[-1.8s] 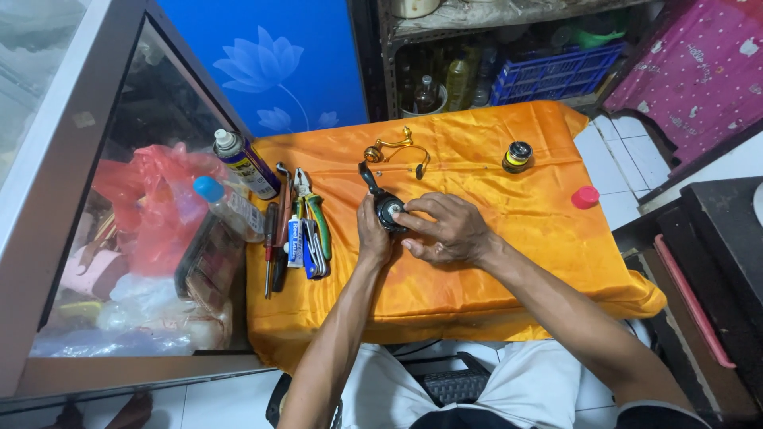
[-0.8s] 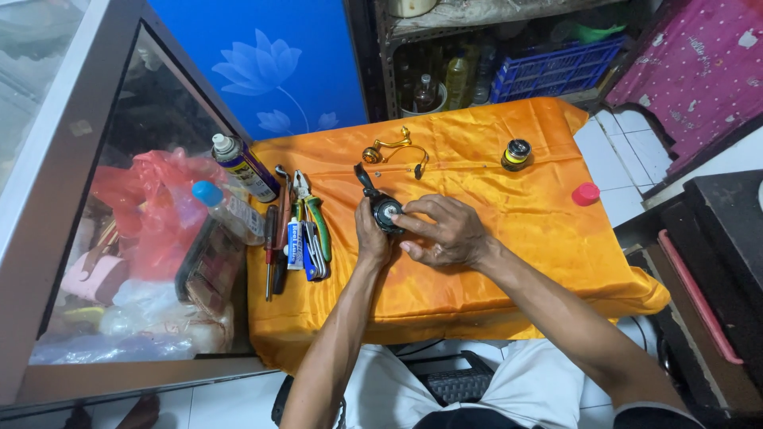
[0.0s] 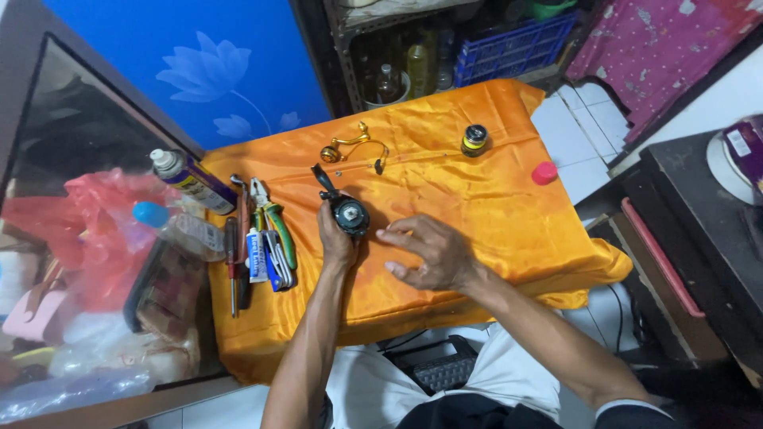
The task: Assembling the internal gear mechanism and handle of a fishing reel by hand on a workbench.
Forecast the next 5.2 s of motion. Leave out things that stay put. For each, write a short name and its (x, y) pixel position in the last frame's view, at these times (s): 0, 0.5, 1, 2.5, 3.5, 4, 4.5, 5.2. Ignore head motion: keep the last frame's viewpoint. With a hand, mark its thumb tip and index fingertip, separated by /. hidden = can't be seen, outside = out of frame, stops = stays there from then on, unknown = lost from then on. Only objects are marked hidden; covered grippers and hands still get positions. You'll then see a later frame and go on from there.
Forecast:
right hand: (389, 265)/(379, 237) (425, 233)/(423, 202) (453, 175)/(451, 134) (441, 153)/(429, 115) (453, 129)/(454, 87) (452, 157)/(445, 108) (450, 156)/(441, 104) (441, 149)/(437, 103)

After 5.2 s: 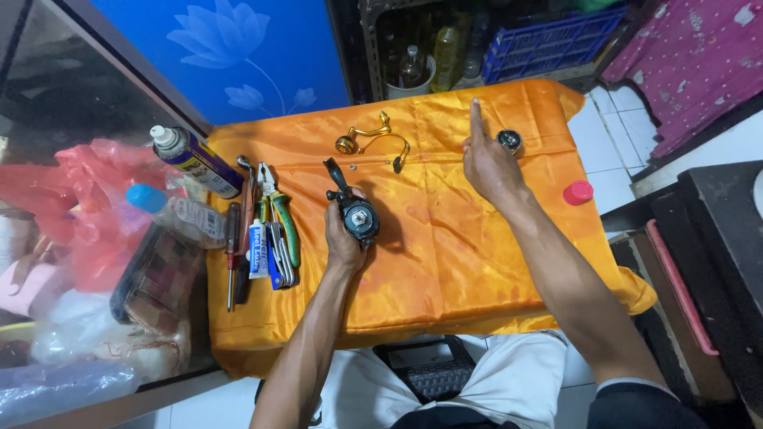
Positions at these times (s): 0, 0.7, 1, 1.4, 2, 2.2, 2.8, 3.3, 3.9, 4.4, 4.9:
right hand: (470, 153)/(474, 101) (465, 136)/(468, 87) (537, 109)/(558, 74) (539, 116)/(550, 85) (431, 154)/(427, 134) (404, 191)/(400, 172) (419, 177)/(415, 159) (433, 158)/(424, 144) (442, 152)/(434, 135) (439, 152)/(431, 135) (445, 153)/(445, 130)

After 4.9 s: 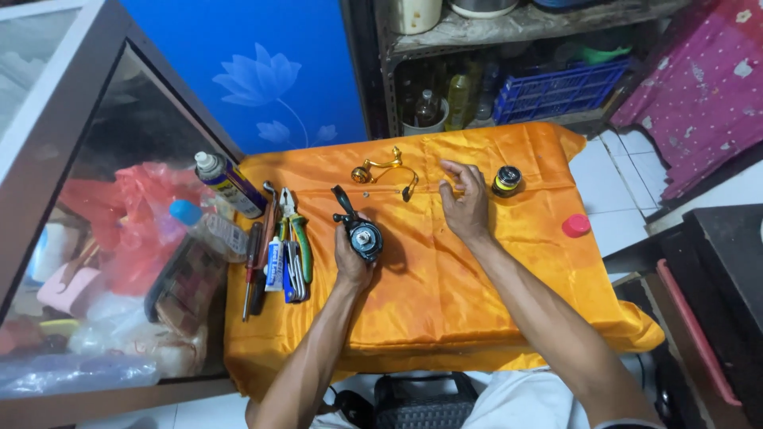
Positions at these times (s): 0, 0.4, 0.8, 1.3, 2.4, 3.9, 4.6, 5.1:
black fishing reel body: (364, 237) (363, 228) (381, 218) (355, 223) (355, 223) (337, 219) stops
left hand: (350, 221)/(366, 221) (347, 212)/(372, 223) (366, 203)/(384, 203) (334, 207)/(360, 205) (332, 206)/(356, 206) (311, 209)/(341, 205) stops
right hand: (443, 183)/(442, 163) (442, 187)/(439, 169) (444, 184)/(444, 169) (461, 172)/(464, 155) (453, 174)/(457, 159) (414, 207)/(411, 194) (436, 189)/(443, 180) (440, 184)/(449, 178)

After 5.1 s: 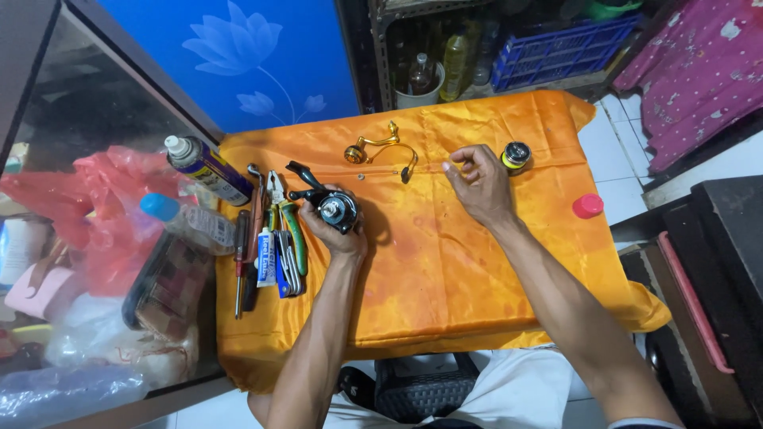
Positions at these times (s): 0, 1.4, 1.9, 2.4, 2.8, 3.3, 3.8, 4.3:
black fishing reel body: (336, 207) (375, 219) (374, 219) (376, 216) (378, 219) (381, 221) (387, 223) (382, 217)
left hand: (304, 201)/(338, 192) (352, 194)/(381, 198) (352, 192)/(382, 198) (353, 195)/(382, 200) (350, 194)/(382, 199) (356, 191)/(389, 201) (370, 189)/(405, 203) (361, 188)/(392, 197)
right hand: (445, 166)/(455, 159) (390, 255)/(385, 223) (389, 256)/(387, 225) (386, 263)/(375, 232) (395, 261)/(387, 231) (401, 245)/(390, 215) (396, 259)/(381, 209) (398, 238)/(395, 234)

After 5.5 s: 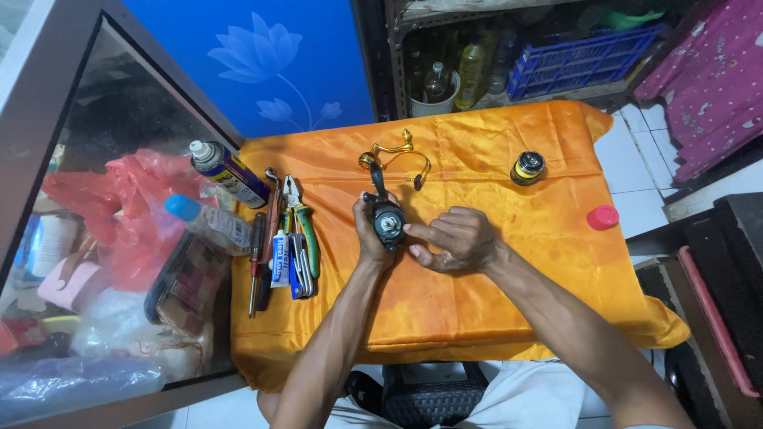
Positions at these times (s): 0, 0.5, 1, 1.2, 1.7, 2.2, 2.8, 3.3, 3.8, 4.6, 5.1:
black fishing reel body: (387, 222) (362, 216) (350, 214) (347, 213) (345, 213) (359, 209) (355, 211) (370, 218) (389, 224) (393, 218) (392, 208)
left hand: (363, 191)/(392, 203) (335, 199)/(371, 200) (320, 203)/(357, 198) (316, 204)/(353, 197) (311, 205)/(347, 196) (330, 194)/(370, 194) (327, 197)/(361, 194) (343, 202)/(366, 198) (371, 200)/(399, 208) (366, 199)/(391, 202) (358, 197)/(379, 199)
right hand: (415, 247)/(404, 231) (421, 230)/(417, 222) (469, 170)/(473, 167) (469, 168)/(470, 166) (455, 173)/(461, 161) (454, 172)/(461, 159) (455, 172)/(460, 159) (454, 173)/(458, 160) (433, 243)/(421, 205) (423, 280)/(401, 235) (405, 272)/(388, 223)

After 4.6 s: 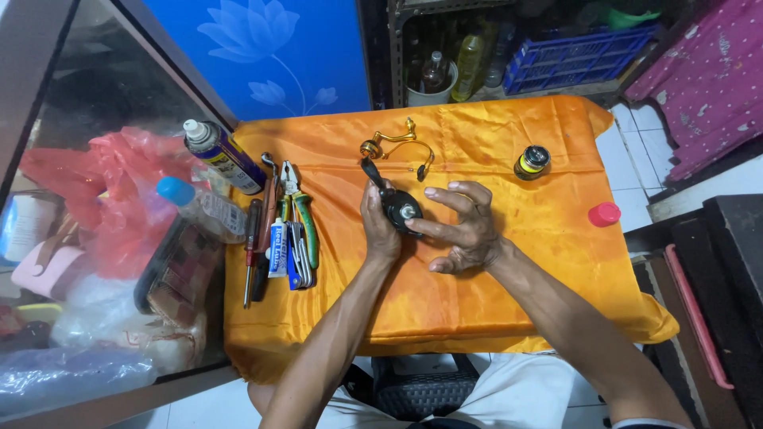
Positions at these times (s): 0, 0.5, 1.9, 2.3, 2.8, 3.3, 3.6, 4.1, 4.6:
black fishing reel body: (399, 210) (399, 200) (400, 188) (397, 190) (399, 192) (398, 201) (401, 205) (398, 209) (406, 222)
left hand: (373, 190)/(397, 193) (365, 188)/(385, 190) (370, 183)/(381, 189) (369, 183)/(382, 187) (367, 185)/(382, 189) (365, 186)/(385, 186) (372, 187)/(392, 184) (376, 187)/(394, 187) (393, 193)/(414, 196)
right hand: (431, 274)/(409, 228) (413, 266)/(396, 215) (399, 239)/(402, 205) (399, 242)/(397, 208) (411, 214)/(400, 210) (417, 226)/(421, 205) (417, 232)/(419, 217) (414, 234)/(416, 218) (434, 232)/(416, 207)

